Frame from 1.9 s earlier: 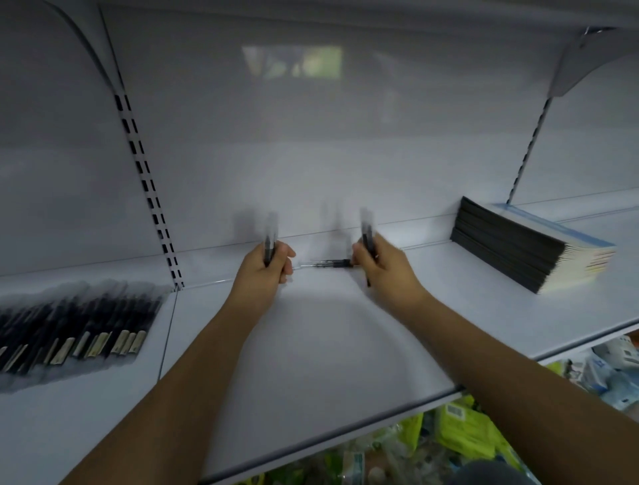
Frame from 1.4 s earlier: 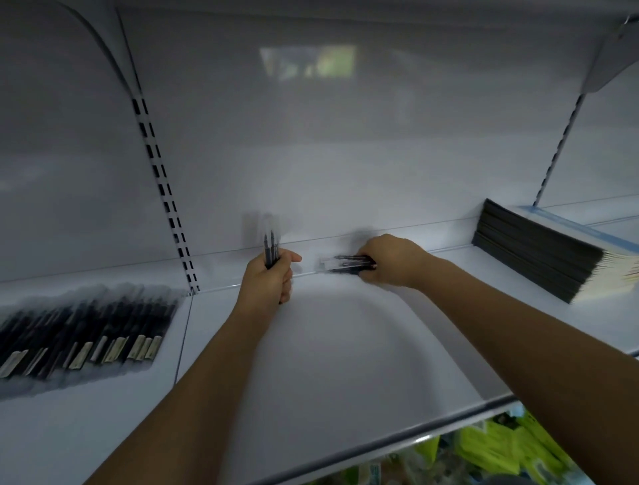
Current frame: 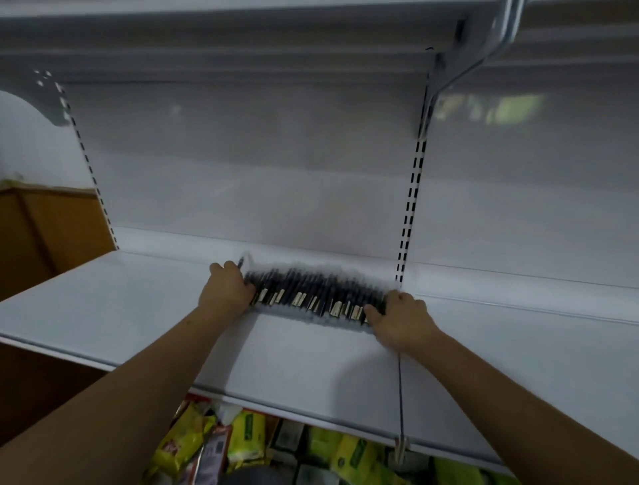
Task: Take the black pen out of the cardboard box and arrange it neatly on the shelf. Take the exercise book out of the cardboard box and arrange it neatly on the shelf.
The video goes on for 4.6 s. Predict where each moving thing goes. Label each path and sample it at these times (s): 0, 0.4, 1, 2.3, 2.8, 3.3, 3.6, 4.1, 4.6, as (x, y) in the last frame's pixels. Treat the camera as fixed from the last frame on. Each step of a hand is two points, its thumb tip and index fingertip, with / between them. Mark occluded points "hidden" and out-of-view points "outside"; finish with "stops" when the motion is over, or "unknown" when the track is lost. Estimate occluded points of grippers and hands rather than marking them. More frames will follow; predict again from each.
row of black pens: (312, 295) (316, 296) (313, 296) (312, 301) (307, 296) (273, 282) stops
left hand: (248, 283)/(231, 278) (249, 287)/(246, 267) (248, 305)/(253, 276) (316, 316)/(332, 283) (281, 315)/(287, 277) unknown
right hand: (368, 305)/(389, 300) (363, 323)/(387, 288) (371, 336)/(368, 295) (347, 327)/(355, 280) (340, 308)/(344, 270) outside outside outside outside

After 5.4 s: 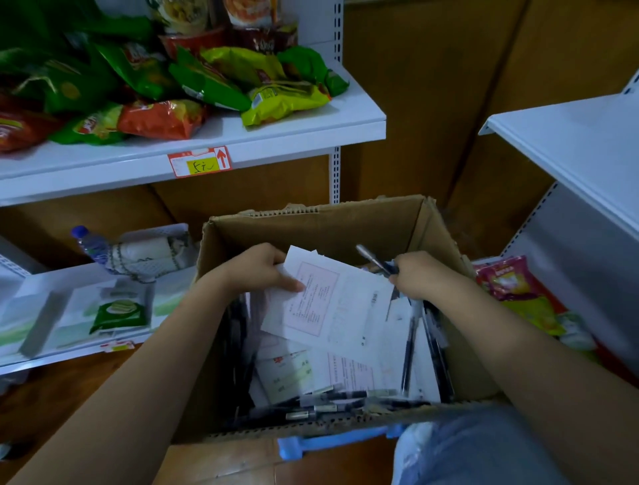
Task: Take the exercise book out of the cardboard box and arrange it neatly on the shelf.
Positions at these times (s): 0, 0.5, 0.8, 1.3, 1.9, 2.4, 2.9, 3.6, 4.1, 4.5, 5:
pink exercise book: (329, 303) (302, 231) (298, 223) (231, 157) (268, 69) outside hidden hidden hidden hidden hidden
thin stack of pink exercise books: (374, 368) (374, 368) (364, 357) (387, 263) outside hidden hidden hidden hidden hidden hidden
pink exercise book: hidden (285, 304) (278, 301) (258, 257) (342, 202) hidden hidden hidden hidden hidden hidden
pink exercise book: hidden (344, 298) (340, 291) (312, 210) (478, 107) hidden hidden hidden hidden hidden hidden
pink exercise book: hidden hidden hidden (264, 314) (363, 312) hidden hidden hidden hidden hidden hidden
left hand: (303, 284)/(302, 277) (260, 247)/(267, 240) (254, 239)/(262, 233) (190, 190)/(200, 185) (229, 127)/(221, 109) outside unknown
right hand: (393, 278)/(396, 276) (363, 275)/(367, 282) (396, 343)/(408, 338) (437, 258)/(422, 241) outside unknown

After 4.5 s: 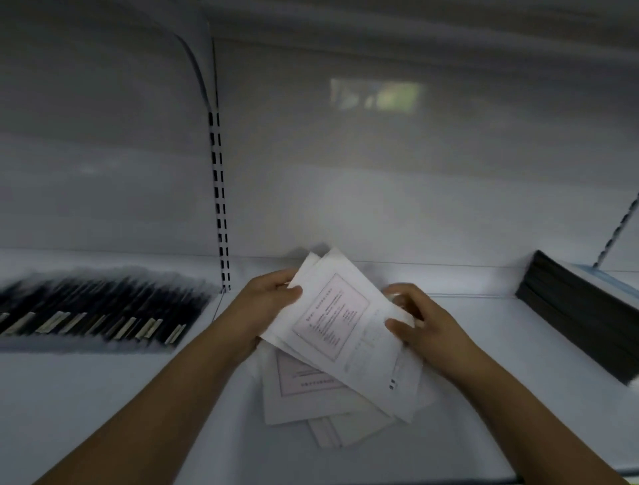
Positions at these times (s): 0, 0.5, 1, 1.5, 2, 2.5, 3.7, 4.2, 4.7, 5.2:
thin stack of pink exercise books: (349, 330) (405, 279) (418, 270) (420, 265) (355, 287) (383, 282) (547, 388) stops
pink exercise book: (305, 385) (320, 354) (334, 364) (311, 326) (352, 298) (374, 285) hidden hidden hidden hidden
pink exercise book: (386, 350) (386, 350) (386, 350) (386, 350) (386, 350) (386, 350) (377, 357) (375, 356) (352, 357) (266, 303)
pink exercise book: (359, 425) (359, 425) (359, 425) (359, 425) (359, 425) (359, 425) (359, 425) (359, 425) (359, 425) (379, 410)
left hand: (299, 293)/(315, 277) (317, 343)/(294, 302) (338, 342)/(332, 282) (324, 263)/(317, 268) (339, 277)/(331, 258) (353, 315)/(334, 267) (298, 368)/(284, 363) (308, 329)/(319, 314) (319, 280)/(332, 309) (235, 277)/(239, 265)
right hand: (386, 318)/(381, 296) (444, 290)/(431, 285) (445, 292)/(435, 279) (443, 288)/(431, 274) (390, 299)/(399, 279) (394, 306)/(390, 287) (383, 336)/(403, 330) (363, 322)/(369, 328) (353, 323)/(373, 308) (371, 352)/(397, 339)

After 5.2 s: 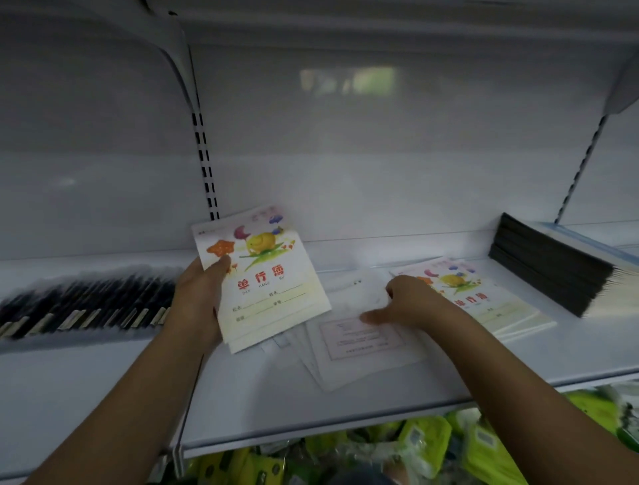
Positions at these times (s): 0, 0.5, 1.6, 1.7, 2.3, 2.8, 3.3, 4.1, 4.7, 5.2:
pink exercise book: (265, 280) (280, 310) (270, 300) (254, 282) (270, 311) (246, 280) (265, 302) hidden hidden hidden
pink exercise book: (359, 330) (372, 212) (257, 227) hidden hidden hidden hidden hidden hidden hidden
pink exercise book: hidden (351, 338) (351, 338) (338, 332) (322, 214) (219, 208) hidden hidden hidden hidden
pink exercise book: hidden hidden hidden hidden (347, 337) (336, 337) (359, 207) (337, 250) (465, 279) (498, 285)
left hand: (234, 262)/(236, 252) (252, 284)/(262, 280) (248, 271)/(251, 261) (226, 261)/(226, 249) (241, 271)/(253, 273) (225, 262)/(223, 254) (237, 270)/(248, 268) (305, 243)/(295, 224) (456, 299)/(418, 285) (489, 329)/(469, 301)
right hand: (362, 315)/(384, 302) (422, 202)/(402, 197) (338, 286)/(342, 271) (327, 322)/(368, 293) (366, 223)/(354, 210) (327, 322)/(360, 296) (399, 210)/(387, 198) (369, 221)/(369, 208) (478, 265)/(484, 272) (515, 287)/(525, 292)

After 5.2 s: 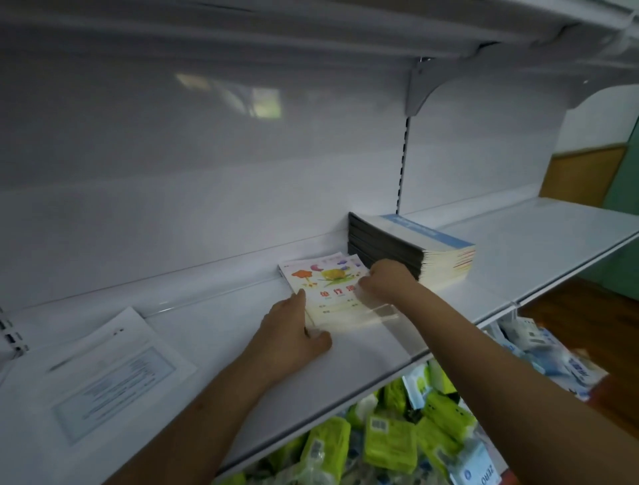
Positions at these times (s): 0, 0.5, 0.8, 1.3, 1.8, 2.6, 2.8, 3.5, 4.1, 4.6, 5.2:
pink exercise book: (334, 288) (338, 286) (344, 279) (339, 280) (329, 283) stops
blue exercise book: (108, 385) (108, 385) (108, 385) (108, 385) (115, 365) (53, 358) (78, 313) (258, 320) (261, 313) (257, 309) hidden
left hand: (331, 335)/(317, 308) (346, 325)/(333, 297) (345, 322)/(315, 280) (345, 320)/(318, 296) (123, 353)/(87, 347) (60, 342)/(70, 324) (66, 317)/(88, 289) (256, 324)/(265, 300) (256, 322)/(260, 298) (257, 319)/(255, 292) unknown
right hand: (361, 282)/(371, 285) (360, 316)/(361, 280) (367, 304)/(372, 287) (371, 305)/(361, 285) (218, 302)/(223, 299) (163, 283)/(163, 285) (217, 222)/(183, 257) (321, 316)/(327, 284) (308, 284)/(319, 255) (296, 278)/(305, 252) outside

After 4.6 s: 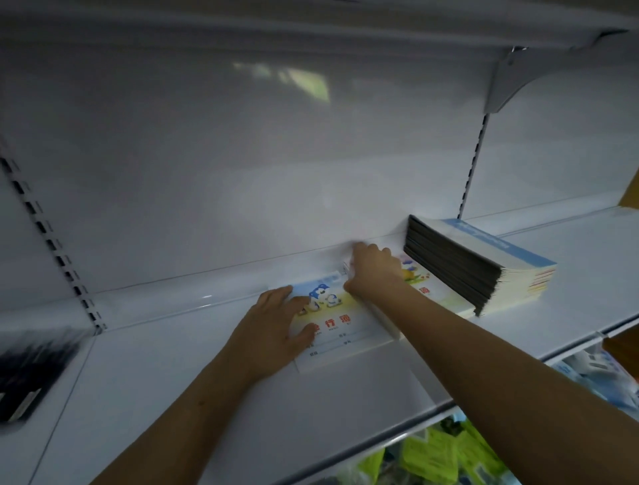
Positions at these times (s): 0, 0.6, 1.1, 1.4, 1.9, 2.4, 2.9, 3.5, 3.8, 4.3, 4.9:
blue exercise book: (332, 322) (312, 339) stops
pink exercise book: hidden hidden hidden hidden hidden hidden hidden outside (153, 374) (178, 389) (149, 261)
blue exercise book: hidden hidden hidden hidden hidden hidden hidden outside (254, 337) (250, 371) (209, 374)
thin stack of blue exercise books: hidden hidden hidden hidden hidden hidden hidden outside (156, 274) (186, 319) (136, 373)
right hand: (350, 280)/(360, 254) outside unknown

